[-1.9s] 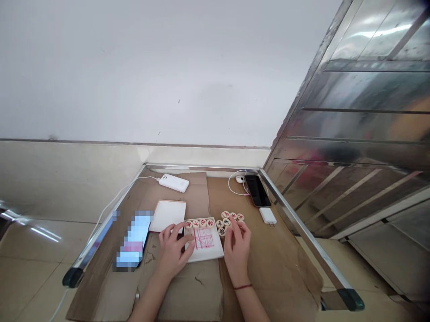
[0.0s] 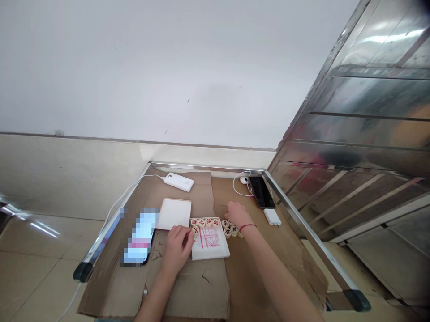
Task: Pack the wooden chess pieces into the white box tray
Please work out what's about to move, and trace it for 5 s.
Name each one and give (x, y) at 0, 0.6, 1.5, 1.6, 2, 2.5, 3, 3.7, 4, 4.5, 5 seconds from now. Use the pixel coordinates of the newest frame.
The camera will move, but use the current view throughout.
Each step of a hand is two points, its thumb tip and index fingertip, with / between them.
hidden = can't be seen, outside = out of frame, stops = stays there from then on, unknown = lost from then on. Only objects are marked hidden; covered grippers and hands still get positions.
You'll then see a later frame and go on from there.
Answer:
round wooden chess piece, red character: hidden hidden hidden hidden hidden hidden (235, 210) (216, 232) (228, 230) (225, 231) (213, 230)
left hand: (191, 233)/(193, 236) (193, 236)/(197, 231) (191, 238)/(198, 241) (192, 239)/(198, 243) (194, 240)/(202, 241) (195, 243)/(206, 238) (196, 244)/(202, 236) (210, 235)/(215, 228) (210, 234)/(213, 233) (210, 232)/(212, 231) (207, 235)/(210, 218)
right hand: (230, 213)/(228, 212) (209, 237)/(202, 232) (211, 237)/(203, 235) (211, 236)/(204, 236) (231, 215)/(228, 212) (236, 214)/(235, 211) (235, 210)/(235, 208) (222, 230)/(221, 228) (233, 233)/(227, 232) (230, 236)/(225, 228) (218, 236)/(212, 235)

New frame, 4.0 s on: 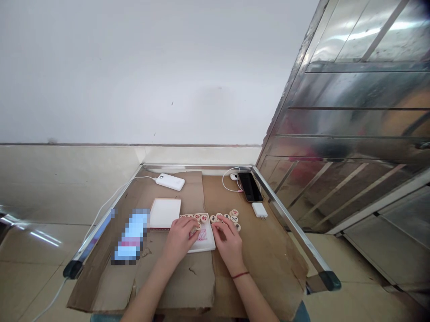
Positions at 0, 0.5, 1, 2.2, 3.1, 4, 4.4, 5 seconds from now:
round wooden chess piece, red character: (214, 225) (211, 226) (200, 226) hidden hidden (198, 225) stops
round wooden chess piece, red character: (234, 213) (234, 213) (234, 213) hidden (211, 219) (206, 226) stops
left hand: (196, 230)/(200, 228) (198, 228)/(200, 227) (196, 231)/(198, 215) (202, 228)/(202, 214) (207, 224)/(212, 215) (201, 228)/(202, 213) (206, 231)/(205, 211) (187, 225)/(187, 214)
right hand: (217, 228)/(213, 227) (215, 230)/(210, 223) (205, 231)/(199, 231) (233, 210)/(236, 205) (208, 219)/(209, 216) (210, 229)/(204, 229) (222, 216)/(217, 212) (214, 219)/(209, 219)

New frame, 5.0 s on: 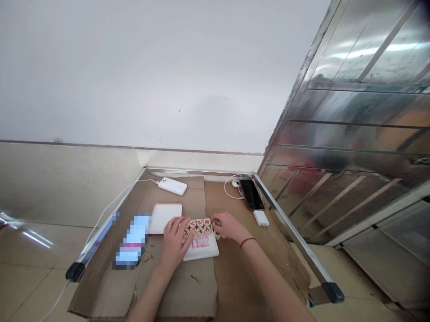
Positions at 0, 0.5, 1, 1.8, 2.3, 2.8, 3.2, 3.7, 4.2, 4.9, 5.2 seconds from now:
round wooden chess piece, black character: hidden hidden (214, 219) (213, 233) (210, 237) (200, 240) (188, 243) stops
left hand: (190, 230)/(190, 219) (177, 232)/(179, 228) (177, 232)/(180, 230) (187, 248)/(190, 246) (188, 247)/(191, 247) (186, 243)/(189, 246) (179, 237)/(184, 239) (182, 241)/(186, 246) (187, 249)/(189, 253) (187, 248)/(189, 250) (185, 243)/(187, 248)
right hand: (216, 225)/(211, 225) (215, 226)/(210, 224) (215, 218)/(212, 219) (211, 236)/(211, 229) (210, 240)/(208, 235) (202, 244)/(197, 239) (192, 248)/(185, 235) (202, 235)/(198, 224) (220, 226)/(218, 221) (222, 225)/(214, 221) (217, 223)/(212, 224)

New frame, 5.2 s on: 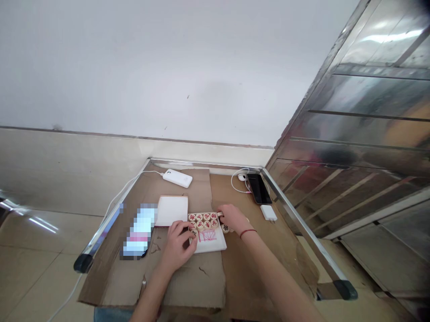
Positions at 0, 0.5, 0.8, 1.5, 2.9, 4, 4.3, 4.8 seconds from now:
round wooden chess piece, black character: hidden (228, 216) (226, 215) (225, 210) (218, 229) (205, 235) stops
left hand: (194, 237)/(196, 241) (193, 236)/(195, 240) (192, 235)/(195, 239) (192, 235)/(195, 239) (199, 237)/(203, 236) (195, 239)/(198, 236) stops
right hand: (224, 217)/(219, 217) (234, 216)/(225, 217) (231, 218)/(222, 217) (227, 211)/(225, 209) (217, 233)/(215, 227) (205, 239)/(202, 239) (205, 238)/(201, 239) (214, 232)/(207, 231)

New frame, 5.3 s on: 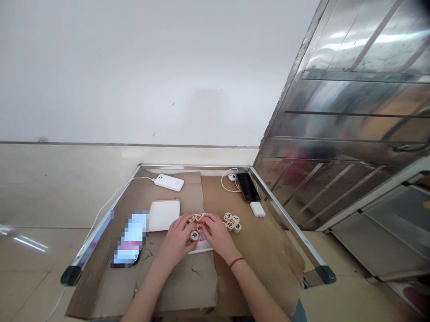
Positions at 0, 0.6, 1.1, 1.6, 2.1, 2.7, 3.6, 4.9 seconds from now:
round wooden chess piece, black character: hidden hidden hidden hidden hidden hidden (228, 213) (204, 231)
right hand: (204, 225)/(198, 224) (206, 233)/(200, 229) (202, 236)/(197, 232) (201, 223)/(199, 223) (201, 225)/(198, 226) (210, 227)/(202, 223) (228, 215)/(225, 214) (203, 235)/(200, 228)

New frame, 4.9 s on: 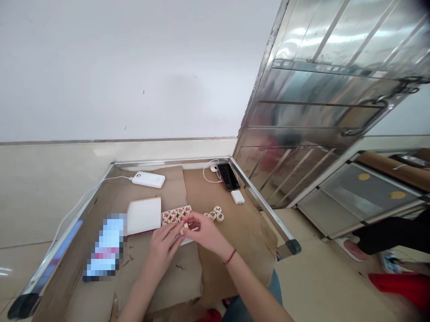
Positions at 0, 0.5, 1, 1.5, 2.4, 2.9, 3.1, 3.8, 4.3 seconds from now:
round wooden chess piece, black character: (186, 226) (200, 221) (195, 224) (184, 228) (183, 225) (183, 225) (183, 225) hidden hidden
round wooden chess piece, black character: (218, 210) (218, 210) (218, 210) (218, 210) (215, 207) (214, 206) (214, 201) (206, 223) (202, 219)
left hand: (180, 236)/(184, 223) (176, 232)/(178, 232) (183, 231)/(185, 230) (178, 231)/(181, 212) (182, 230)/(183, 209) (184, 229)/(185, 210) (189, 228)/(186, 206) (188, 227)/(191, 219) (189, 228)/(191, 225)
right hand: (185, 231)/(182, 224) (198, 220)/(200, 218) (195, 226)/(194, 221) (189, 230)/(186, 224) (215, 203)/(216, 202) (214, 208)/(213, 205) (211, 203)/(210, 203) (207, 215)/(204, 218) (202, 221)/(200, 217)

